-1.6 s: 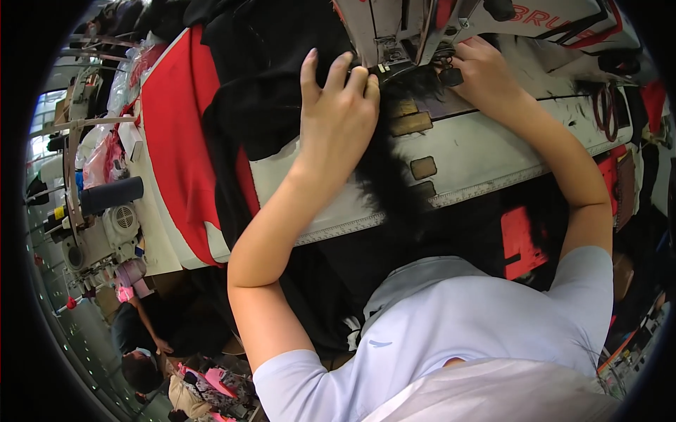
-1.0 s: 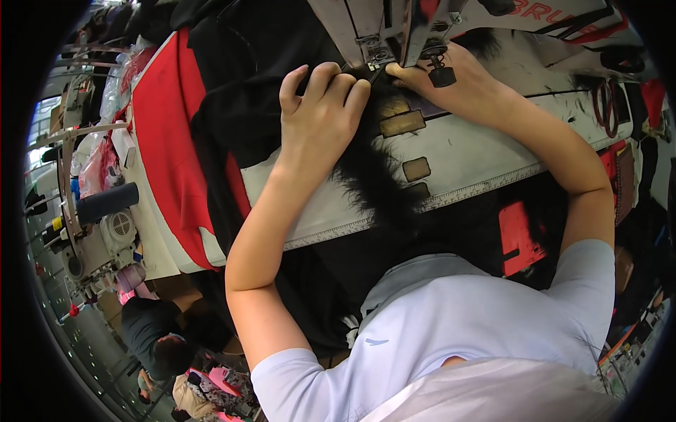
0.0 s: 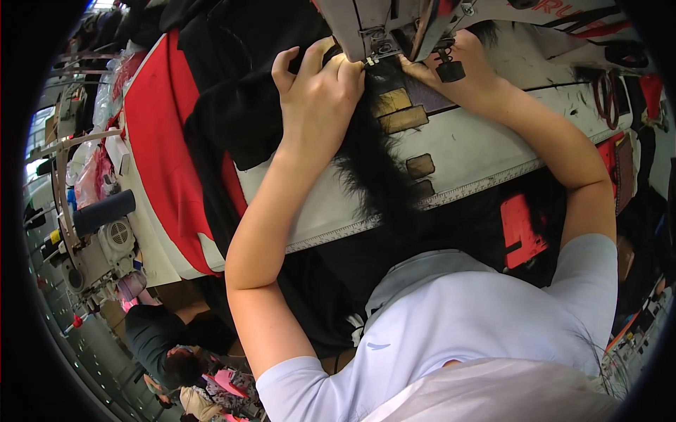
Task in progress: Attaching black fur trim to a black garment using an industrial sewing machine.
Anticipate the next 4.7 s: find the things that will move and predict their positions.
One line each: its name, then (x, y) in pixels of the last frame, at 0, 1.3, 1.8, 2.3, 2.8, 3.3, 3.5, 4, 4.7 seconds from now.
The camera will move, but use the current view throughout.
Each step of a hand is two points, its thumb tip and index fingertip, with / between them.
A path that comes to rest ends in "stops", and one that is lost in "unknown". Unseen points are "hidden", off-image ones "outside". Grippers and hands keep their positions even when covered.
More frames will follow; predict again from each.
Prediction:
black garment: (245, 84) (232, 80) (244, 80) (244, 81) (242, 88) (245, 83) (245, 83) (237, 85) (249, 81)
left hand: (353, 72)/(350, 71) (316, 74)/(333, 57) (345, 81)/(350, 67) (357, 81)/(361, 68) (362, 86)/(361, 76) (353, 83)/(359, 72) (350, 81)/(357, 70) (340, 87)/(347, 77) (353, 72)/(358, 70)
right hand: (415, 73)/(414, 53) (409, 65)/(414, 43) (436, 49)/(437, 42) (416, 81)/(384, 73) (419, 67)/(390, 51) (411, 69)/(405, 58) (414, 65)/(390, 53) (410, 76)/(388, 64) (411, 60)/(417, 55)

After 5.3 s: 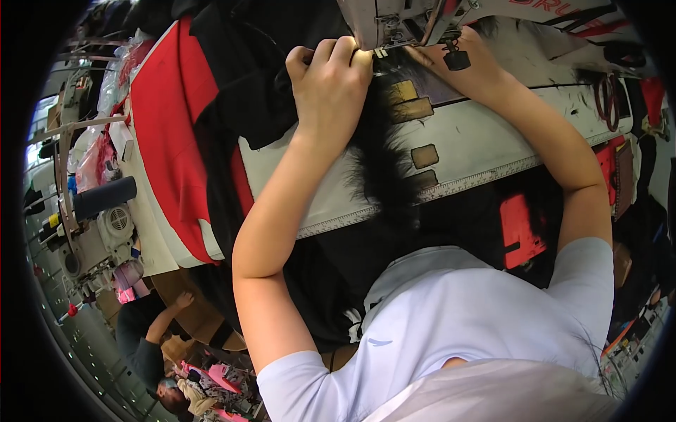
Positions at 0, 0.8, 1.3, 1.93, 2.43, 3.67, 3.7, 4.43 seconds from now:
black garment: (254, 65) (267, 37) (264, 68) (268, 41) (266, 67) (267, 57) (266, 57) (266, 48)
left hand: (361, 63)/(361, 61) (323, 79)/(320, 72) (370, 83)/(371, 63) (319, 94)/(319, 73) (373, 94)/(372, 76) (358, 73)/(366, 69) (358, 73)/(366, 69) (356, 62)/(358, 60)
right hand: (422, 53)/(423, 50) (420, 76)/(392, 65) (424, 70)/(394, 59) (422, 74)/(393, 61) (425, 69)/(398, 55) (424, 64)/(416, 55) (427, 63)/(415, 54) (415, 60)/(416, 48)

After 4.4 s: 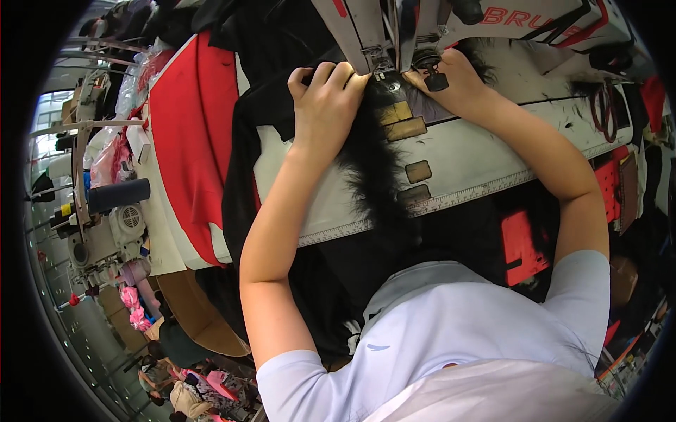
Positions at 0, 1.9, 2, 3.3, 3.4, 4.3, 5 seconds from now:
black garment: (277, 69) (258, 101) (261, 102) (274, 82) (273, 82) (270, 81) (271, 74)
black fur trim strip: (372, 167) (385, 168) (388, 168) (377, 167) (375, 166) (378, 170) (380, 170)
left hand: (358, 83)/(360, 82) (330, 132)/(321, 112) (347, 125)/(338, 106) (371, 89)/(373, 82) (368, 87)/(372, 74) (367, 84)/(370, 81) (353, 97)/(355, 87)
right hand: (414, 80)/(414, 69) (429, 85)/(402, 83) (426, 86)/(402, 83) (419, 86)/(419, 76) (422, 85)/(428, 79) (408, 92)/(427, 81) (405, 77)/(417, 66)

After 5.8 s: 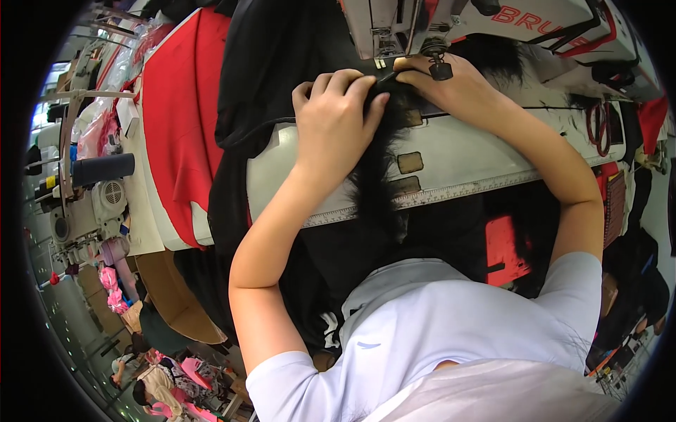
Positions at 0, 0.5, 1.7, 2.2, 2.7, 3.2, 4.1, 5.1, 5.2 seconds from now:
black garment: (277, 61) (275, 55) (275, 52) (286, 59) (275, 67) (280, 46) (277, 65) stops
black fur trim strip: (373, 164) (367, 163) (372, 161) (372, 167) (366, 167) (362, 155) (371, 170) (365, 159) (363, 158)
left hand: (373, 95)/(369, 83) (368, 82)/(368, 73) (364, 82)/(357, 71) (367, 100)/(374, 86) (357, 97)/(362, 77) (323, 95)/(301, 76) (363, 102)/(364, 97) (360, 67)/(363, 64) (357, 64)/(358, 63)
right hand: (419, 89)/(402, 76) (407, 82)/(404, 61) (409, 71)/(426, 64) (429, 97)/(397, 92) (418, 94)/(391, 83) (415, 95)/(383, 83) (400, 90)/(401, 77) (411, 76)/(423, 65) (404, 69)/(420, 64)

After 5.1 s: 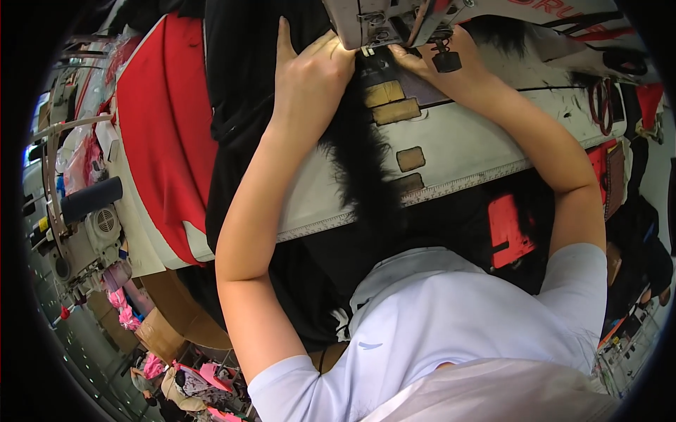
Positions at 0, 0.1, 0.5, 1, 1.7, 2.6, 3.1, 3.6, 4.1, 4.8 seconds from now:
black garment: (251, 63) (246, 63) (249, 27) (259, 64) (257, 58) (254, 54) (254, 52) (260, 34) (268, 63) (270, 62)
left hand: (344, 56)/(347, 53) (341, 53)/(341, 52) (295, 77)/(304, 53) (294, 161)/(288, 151) (349, 88)/(360, 70) (351, 65)/(351, 62) (348, 62)/(347, 65) (345, 72)/(345, 58) (339, 100)/(339, 74) (356, 95)/(356, 84)
right hand: (402, 60)/(414, 47) (394, 54)/(410, 46) (397, 46)/(401, 34) (390, 48)/(409, 40) (420, 83)/(386, 72) (404, 58)/(401, 46) (397, 64)/(405, 52) (404, 64)/(418, 51) (404, 90)/(378, 81) (408, 84)/(384, 69)

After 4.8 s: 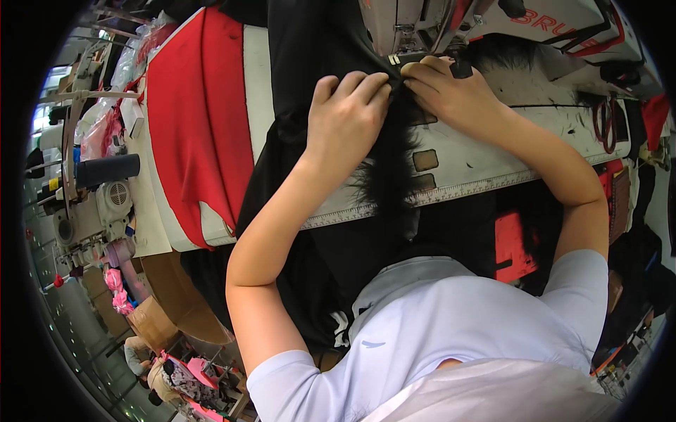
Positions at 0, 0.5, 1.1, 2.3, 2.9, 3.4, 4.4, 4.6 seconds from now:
black garment: (306, 61) (308, 61) (311, 58) (302, 41) (307, 44) (303, 39) (331, 67) (327, 63)
left hand: (381, 100)/(381, 90) (380, 104)/(378, 94) (381, 102)/(381, 103) (379, 72)/(379, 72) (351, 91)/(360, 72) (371, 85)/(366, 72) (199, 92)/(202, 78) (200, 45)/(203, 38)
right hand: (427, 95)/(406, 80) (433, 97)/(410, 81) (418, 92)/(417, 77) (413, 77)/(419, 57) (413, 67)/(424, 62) (422, 75)/(431, 60) (439, 89)/(413, 76) (441, 85)/(413, 74)

